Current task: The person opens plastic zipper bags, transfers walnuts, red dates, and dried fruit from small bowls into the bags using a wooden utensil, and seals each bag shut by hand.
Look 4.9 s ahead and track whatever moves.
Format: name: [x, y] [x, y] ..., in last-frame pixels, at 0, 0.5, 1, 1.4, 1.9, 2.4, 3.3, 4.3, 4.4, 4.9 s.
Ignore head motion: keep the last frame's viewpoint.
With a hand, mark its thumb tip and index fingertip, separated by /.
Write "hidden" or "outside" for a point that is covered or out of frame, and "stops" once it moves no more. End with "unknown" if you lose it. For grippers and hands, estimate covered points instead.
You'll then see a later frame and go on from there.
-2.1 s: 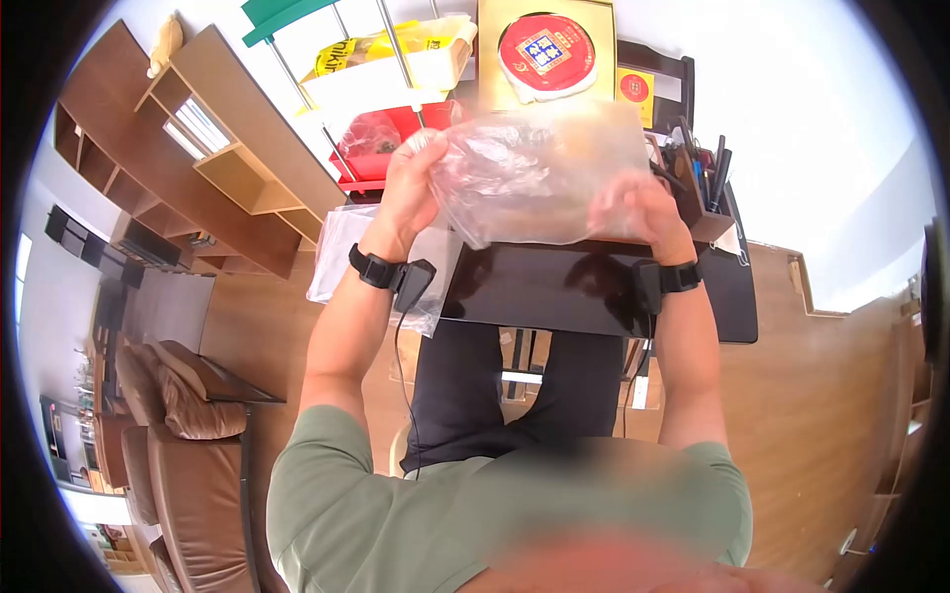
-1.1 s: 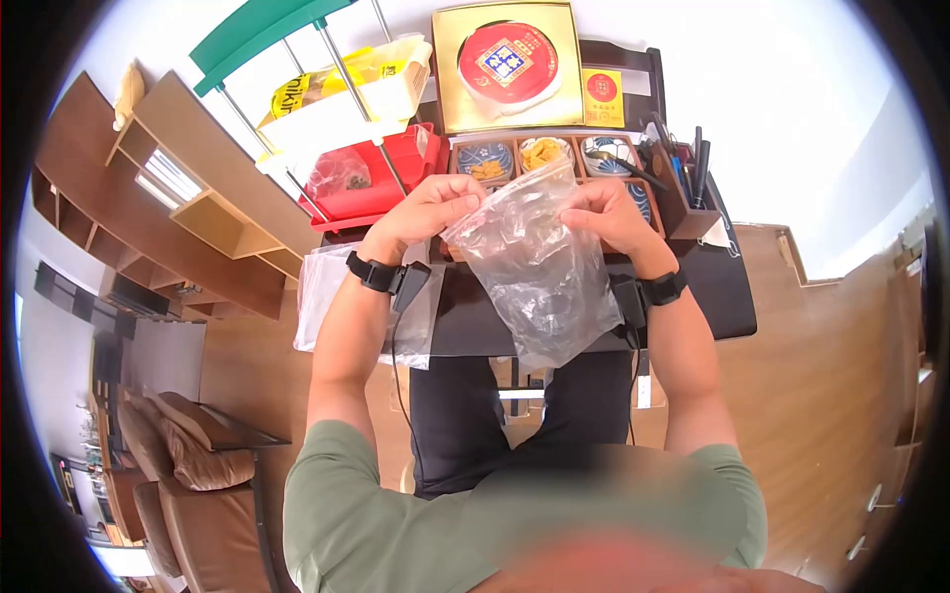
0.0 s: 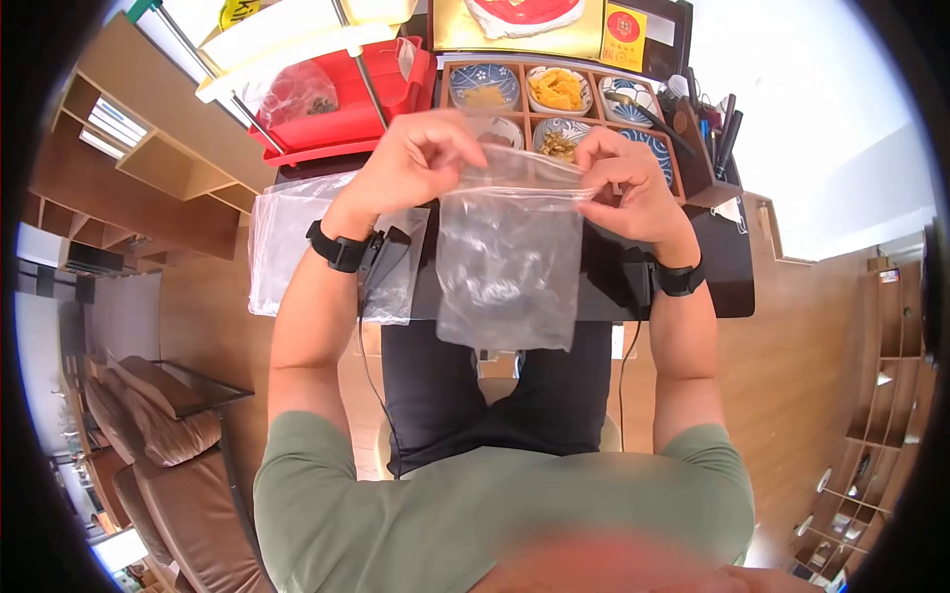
clear plastic zipper bag: [509, 255] [531, 264] [517, 287] [553, 264] [557, 249] [521, 261] [525, 272] [541, 267] [537, 266] [529, 267]
left hand: [453, 172]/[473, 169] [476, 198]/[500, 188] [499, 198]/[508, 189] [488, 198]/[486, 199] [478, 183]/[492, 171] [462, 199]/[479, 193] [474, 199]/[493, 194] [469, 198]/[489, 202] [473, 198]/[487, 204] [484, 229]/[496, 207]
right hand: [578, 205]/[586, 200] [579, 206]/[589, 197] [575, 267]/[570, 243] [584, 211]/[591, 198] [607, 179]/[605, 176] [591, 176]/[593, 165] [564, 221]/[562, 205] [576, 211]/[570, 191] stops

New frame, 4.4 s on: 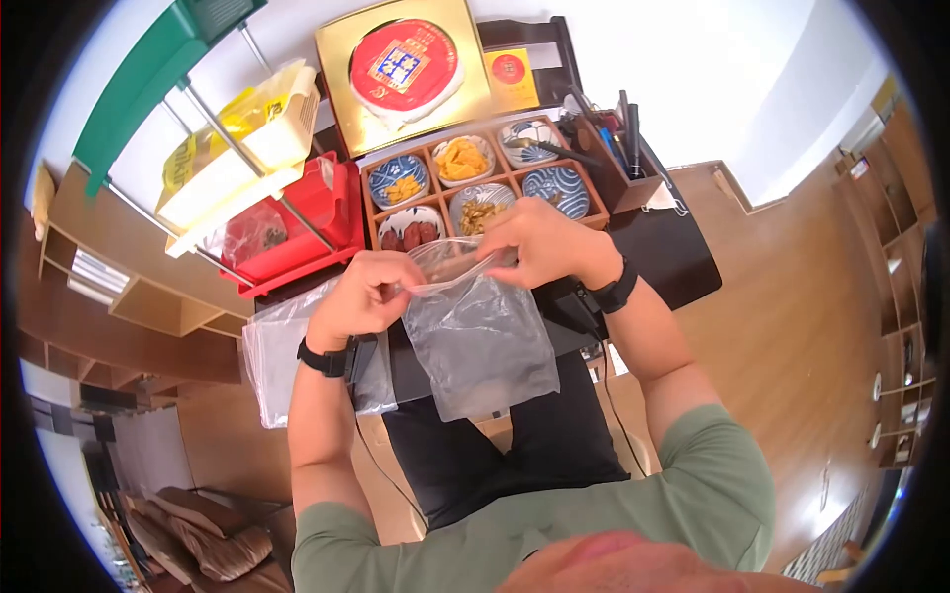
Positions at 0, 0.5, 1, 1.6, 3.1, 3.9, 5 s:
left hand: [406, 290]/[417, 293] [424, 312]/[427, 291] [434, 300]/[426, 298] [420, 305]/[422, 297] [428, 308]/[435, 302] [427, 310]/[436, 304] [430, 311]/[428, 305]
right hand: [494, 274]/[486, 259] [494, 272]/[487, 261] [496, 264]/[497, 257] [498, 286]/[497, 273] [523, 192]/[529, 182] [619, 225]/[626, 226] [681, 268]/[680, 258]

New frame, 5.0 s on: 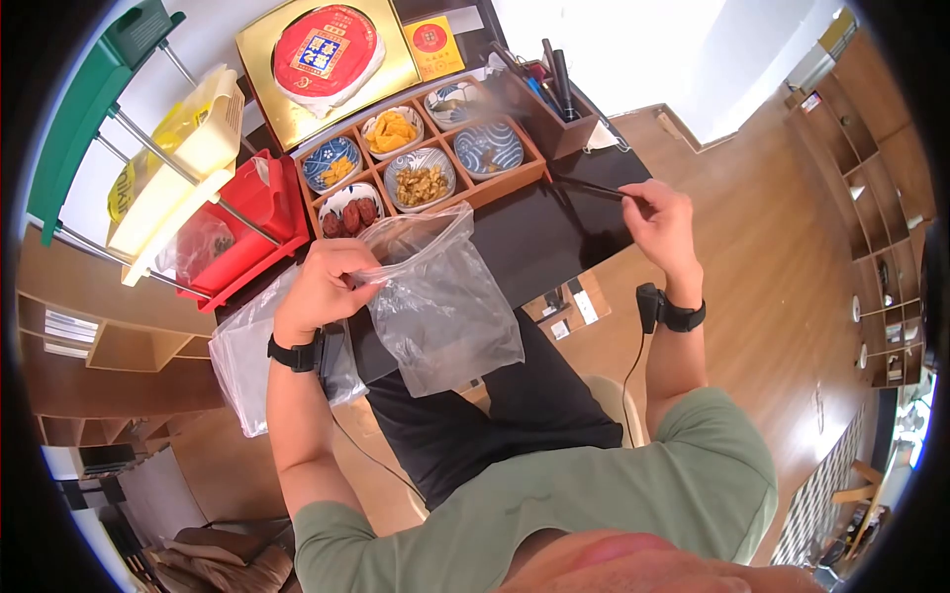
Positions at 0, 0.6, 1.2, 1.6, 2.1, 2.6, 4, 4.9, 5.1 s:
clear plastic zipper bag: [441, 302] [431, 301] [425, 296] stops
dark wooden tongs: [597, 188] [461, 116] [443, 152] [446, 153] [448, 142] [445, 156] [449, 145] [438, 190] [457, 135]
walnut piece: hidden hidden hidden hidden [395, 177] [372, 204] [396, 291] stops
walnut piece: hidden hidden hidden hidden hidden hidden [394, 182] [390, 250] [406, 276]
right hand: [628, 201]/[625, 192] [485, 75]/[483, 80] [434, 153]/[438, 146] [444, 154]/[443, 148] [444, 134]/[439, 134] [462, 133]/[449, 134] [445, 136]/[435, 133] [438, 182]/[430, 180] [457, 122]/[455, 131]

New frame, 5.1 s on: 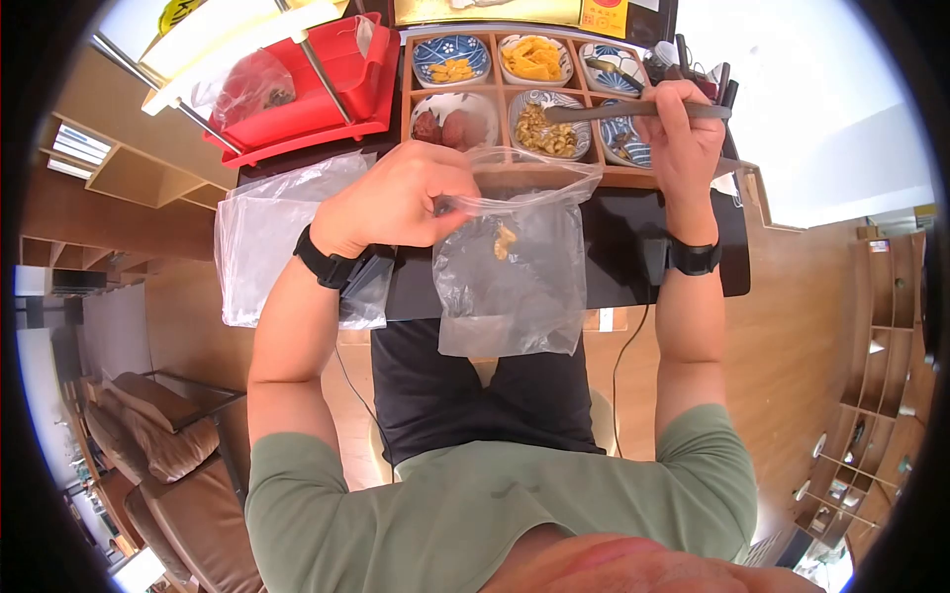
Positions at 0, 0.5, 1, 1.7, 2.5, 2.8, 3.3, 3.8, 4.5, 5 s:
dark wooden tongs: [635, 110] [605, 119] [611, 116] [620, 119] [596, 116] [603, 148] [608, 114] [588, 121] [603, 115] [587, 124]
walnut piece: hidden hidden [558, 122] [491, 229] [491, 229] [491, 229] hidden hidden hidden hidden
walnut piece: hidden hidden hidden hidden [526, 126] [510, 180] [498, 228] hidden hidden hidden
right hand: [644, 98]/[633, 104] [598, 105]/[603, 104] [602, 103]/[602, 85] [628, 104]/[621, 109] [596, 104]/[591, 92] [633, 130]/[619, 118] [612, 106]/[606, 105] [582, 121]/[581, 112] [599, 106]/[592, 93] [581, 116]/[576, 104]

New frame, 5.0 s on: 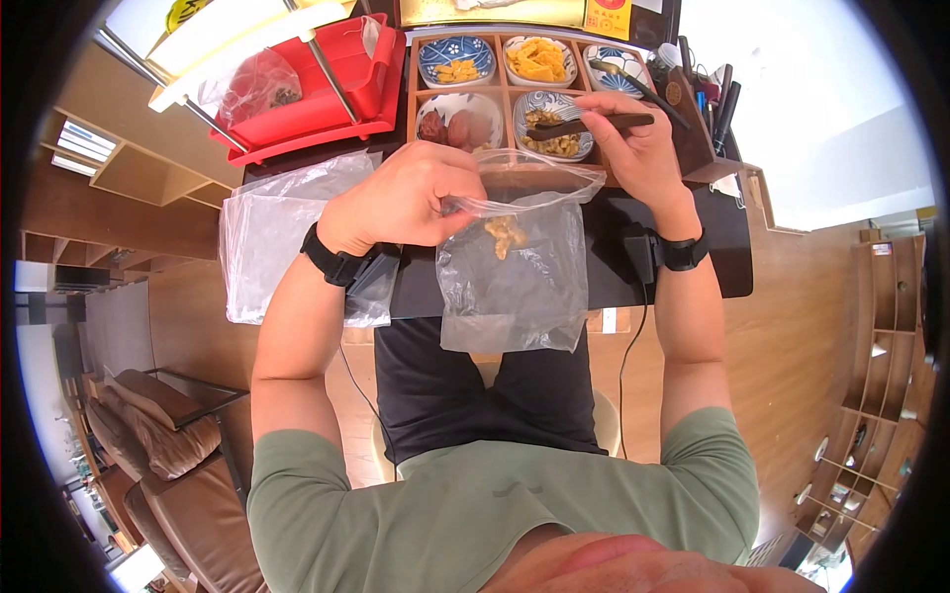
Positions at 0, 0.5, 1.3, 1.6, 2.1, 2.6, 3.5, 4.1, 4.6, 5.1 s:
dark wooden tongs: [591, 125] [619, 113] [588, 124] [585, 121] [601, 112] [596, 149] [590, 123] [601, 134] [603, 123] [592, 126]
walnut piece: hidden [534, 120] [503, 200] [503, 200] [503, 200] [503, 200] [503, 200] hidden hidden hidden
right hand: [585, 117]/[579, 105] [626, 100]/[619, 82] [583, 124]/[584, 116] [582, 121]/[580, 113] [599, 104]/[596, 94] [614, 130]/[601, 130] [586, 113]/[581, 105] [608, 124]/[598, 125] [598, 113]/[599, 112] [586, 118]/[582, 109]

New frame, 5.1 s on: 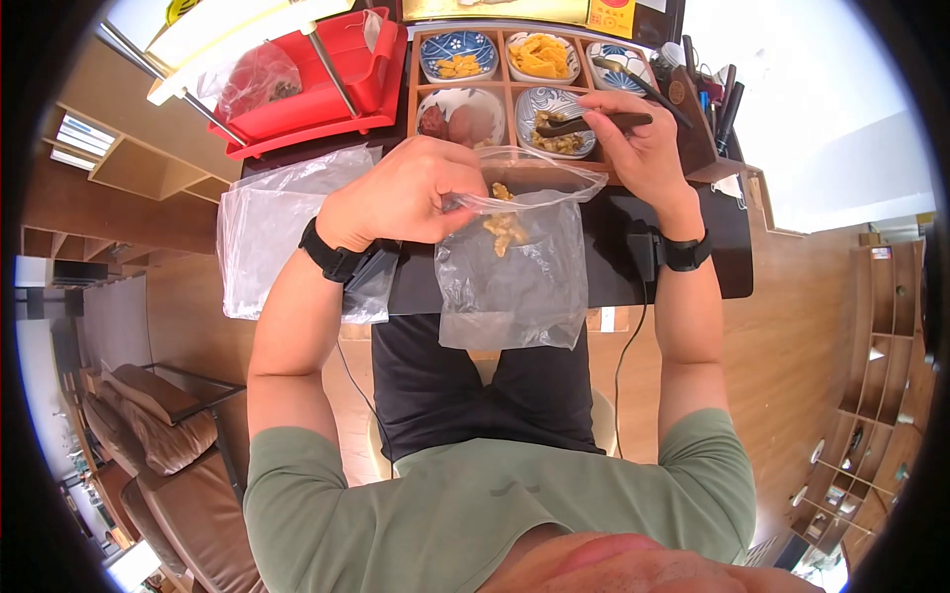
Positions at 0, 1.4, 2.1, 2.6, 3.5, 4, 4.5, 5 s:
dark wooden tongs: [595, 123] [609, 114] [619, 141] [618, 107] [622, 106] [618, 121] [620, 123] [623, 114]
walnut piece: hidden [557, 122] [530, 173] hidden hidden hidden hidden hidden
right hand: [590, 115]/[586, 106] [603, 103]/[601, 95] [636, 116]/[625, 116] [616, 96]/[614, 98] [621, 100]/[615, 88] [624, 107]/[617, 115] [616, 109]/[619, 116] [619, 100]/[619, 107]

